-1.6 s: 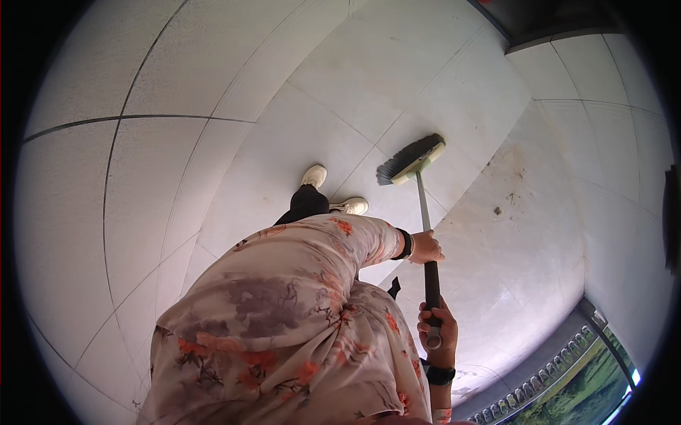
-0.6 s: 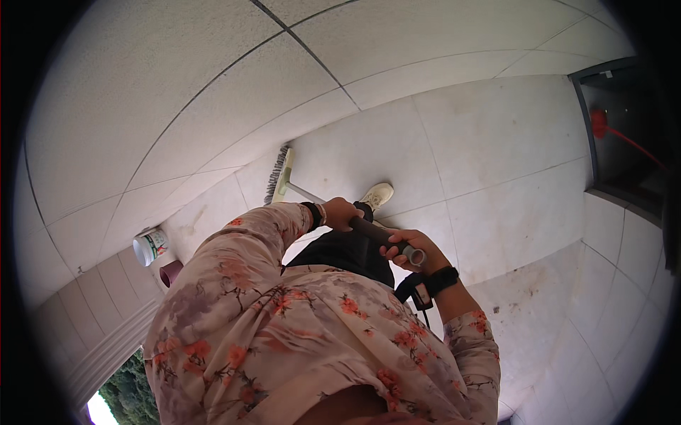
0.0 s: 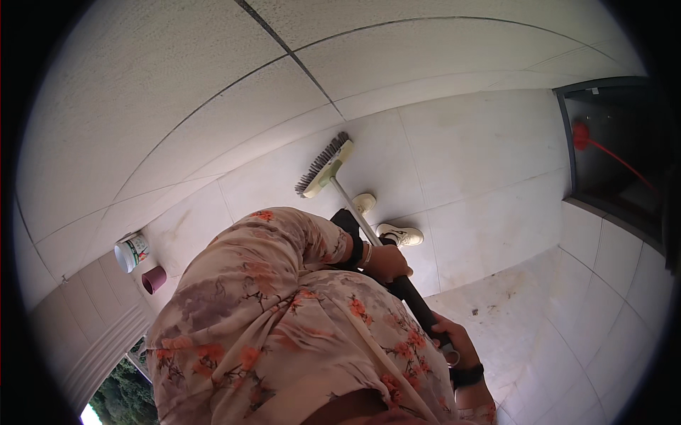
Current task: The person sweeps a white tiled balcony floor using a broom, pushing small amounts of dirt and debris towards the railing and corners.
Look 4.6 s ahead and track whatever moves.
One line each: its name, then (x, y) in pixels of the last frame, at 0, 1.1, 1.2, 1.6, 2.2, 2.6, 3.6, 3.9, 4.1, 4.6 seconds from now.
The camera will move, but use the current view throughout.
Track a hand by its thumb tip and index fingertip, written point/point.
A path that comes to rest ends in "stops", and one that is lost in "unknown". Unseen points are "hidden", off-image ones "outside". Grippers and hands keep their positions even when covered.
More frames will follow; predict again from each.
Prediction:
broom with pale green head and metal handle: (360, 220) (407, 183) (408, 187) (399, 169) (360, 169) (393, 190) (404, 210) (440, 271) (450, 291) (400, 210)
left hand: (391, 280)/(397, 275) (431, 234)/(429, 233) (433, 240)/(431, 239) (427, 219)/(427, 217) (396, 214)/(395, 213) (419, 244)/(417, 242) (403, 257)/(404, 258) (424, 310)/(425, 309) (419, 328)/(420, 327) (383, 266)/(386, 263)
right hand: (437, 328)/(419, 311) (459, 290)/(453, 264) (461, 300)/(455, 271) (456, 267)/(446, 254) (414, 270)/(407, 251) (431, 314)/(427, 287) (414, 318)/(411, 298) (416, 364)/(417, 348) (389, 374)/(402, 358) (384, 328)/(387, 306)

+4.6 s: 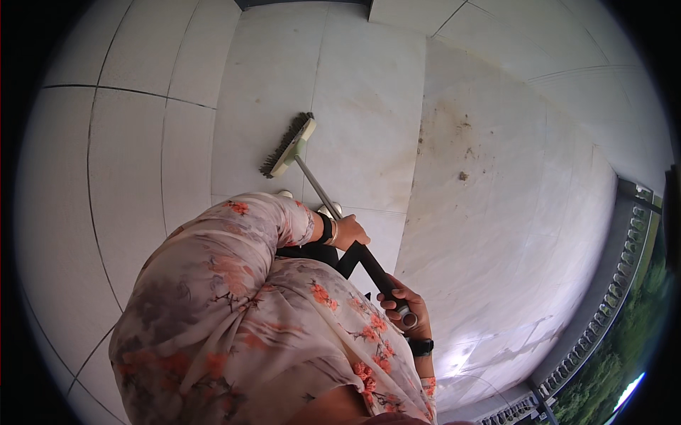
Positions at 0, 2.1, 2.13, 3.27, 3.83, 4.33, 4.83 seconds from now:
broom with pale green head and metal handle: (322, 195) (353, 188) (359, 192) (429, 230) (311, 151) (315, 147) (319, 143)
left hand: (356, 250)/(356, 246) (393, 229)/(390, 227) (399, 237)/(395, 236) (439, 273)/(441, 272) (361, 183)/(358, 181) (356, 180)/(353, 178) (365, 182)/(362, 181)
right hand: (399, 295)/(386, 277) (430, 281)/(418, 260) (435, 293)/(424, 270) (439, 326)/(444, 304) (412, 236)/(400, 210) (401, 217)/(386, 207) (423, 228)/(402, 216)

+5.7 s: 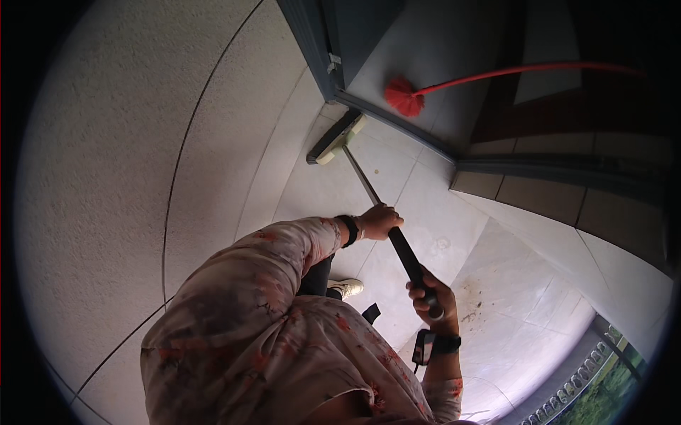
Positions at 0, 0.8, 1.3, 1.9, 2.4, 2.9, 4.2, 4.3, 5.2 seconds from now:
broom with pale green head and metal handle: (368, 187) (368, 211) (377, 202) (360, 185) (356, 173) (356, 168) (394, 224) (386, 228) (411, 222)
left hand: (391, 231)/(391, 229) (393, 261)/(393, 260) (401, 245)/(401, 243) (400, 217)/(399, 216) (397, 210)/(397, 208) (389, 204)/(390, 203) (405, 278)/(406, 277) (398, 284)/(398, 283) (395, 267)/(393, 269)
right hand: (427, 280)/(415, 266) (433, 333)/(426, 306) (445, 307)/(430, 285) (461, 257)/(440, 244) (459, 245)/(439, 231) (446, 241)/(429, 228) (434, 345)/(425, 319) (432, 352)/(420, 325) (391, 328)/(395, 308)

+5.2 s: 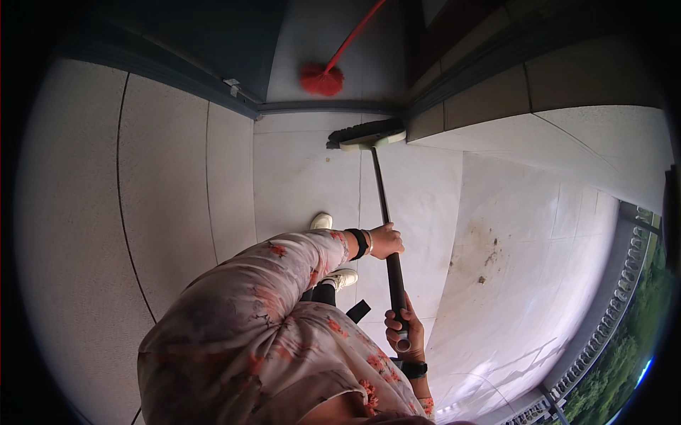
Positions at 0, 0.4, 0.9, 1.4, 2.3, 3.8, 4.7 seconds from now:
broom with pale green head and metal handle: (383, 203) (378, 195) (384, 188) (377, 251) (345, 239) (333, 210) (336, 186)
left hand: (389, 251)/(388, 253) (379, 243)/(379, 245) (379, 239)/(379, 240) (374, 307)/(377, 307) (374, 287)/(371, 285) (368, 244)/(371, 242) (360, 221)/(359, 220)
right hand: (403, 314)/(401, 292) (393, 301)/(386, 285) (399, 299)/(391, 283) (386, 374)/(387, 351) (403, 351)/(398, 324) (424, 291)/(411, 270) (407, 262)/(393, 252)

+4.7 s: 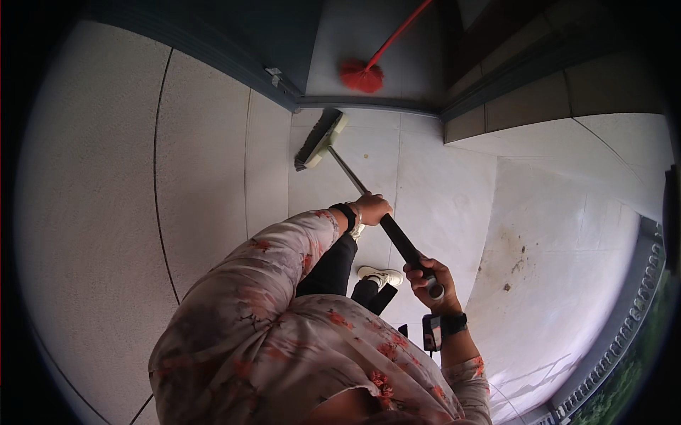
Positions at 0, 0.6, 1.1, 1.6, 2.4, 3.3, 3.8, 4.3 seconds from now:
broom with pale green head and metal handle: (356, 182) (383, 221) (477, 264) (486, 259) (523, 277) (507, 298) (538, 324) (523, 309)
left hand: (381, 218)/(380, 217) (385, 274)/(391, 272) (461, 308)/(462, 309) (465, 311)/(463, 311) (484, 334)/(484, 334) (462, 336)/(462, 336) (484, 359)/(483, 359) (476, 327)/(476, 328)
right hand: (425, 260)/(411, 249) (418, 339)/(405, 323) (498, 392)/(491, 371) (488, 402)/(484, 370) outside/(507, 397) outside/(489, 406) outside outside/(488, 404)

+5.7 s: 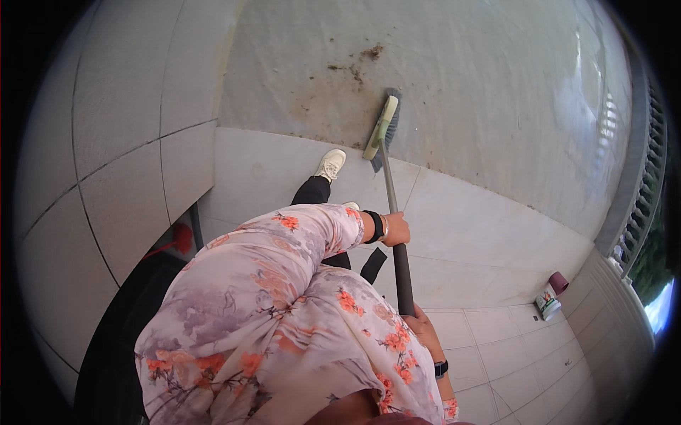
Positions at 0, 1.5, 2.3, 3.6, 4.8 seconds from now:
broom with pale green head and metal handle: (390, 194) (373, 201) (365, 183) (392, 220) (409, 207)
left hand: (394, 240)/(394, 242) (386, 255)/(388, 252) (392, 218)/(391, 218) (433, 259)/(431, 260) (453, 239)/(453, 238)
right hand: (399, 318)/(400, 304) (410, 337)/(409, 310) (427, 268)/(422, 263) (463, 315)/(462, 298) (481, 281)/(483, 265)

